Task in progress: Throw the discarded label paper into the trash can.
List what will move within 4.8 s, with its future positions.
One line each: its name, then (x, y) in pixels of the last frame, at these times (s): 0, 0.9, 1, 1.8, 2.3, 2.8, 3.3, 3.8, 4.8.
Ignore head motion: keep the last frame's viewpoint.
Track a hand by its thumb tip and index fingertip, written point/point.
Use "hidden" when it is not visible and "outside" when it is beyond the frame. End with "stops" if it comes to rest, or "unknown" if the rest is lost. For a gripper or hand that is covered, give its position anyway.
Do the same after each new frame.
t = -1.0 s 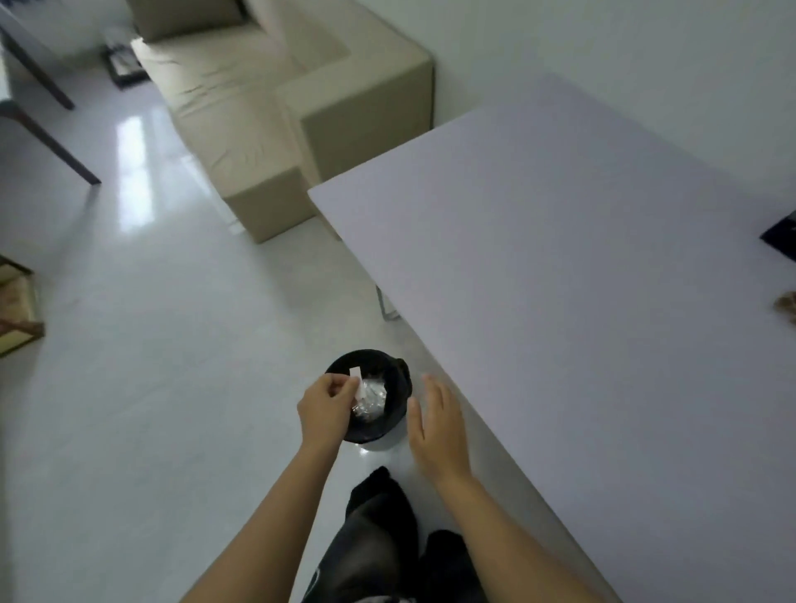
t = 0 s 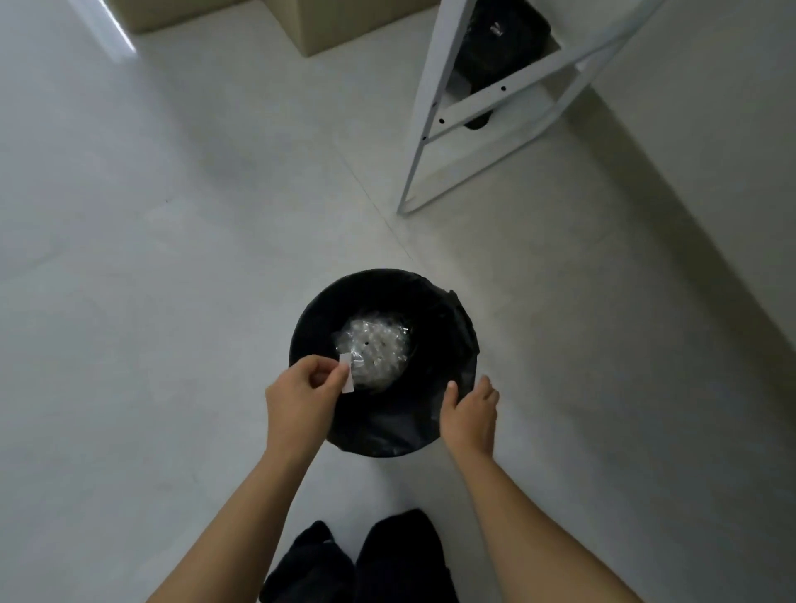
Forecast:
left hand: (344, 357)/(345, 366) (346, 357)/(352, 369) (351, 364)/(358, 376) unknown

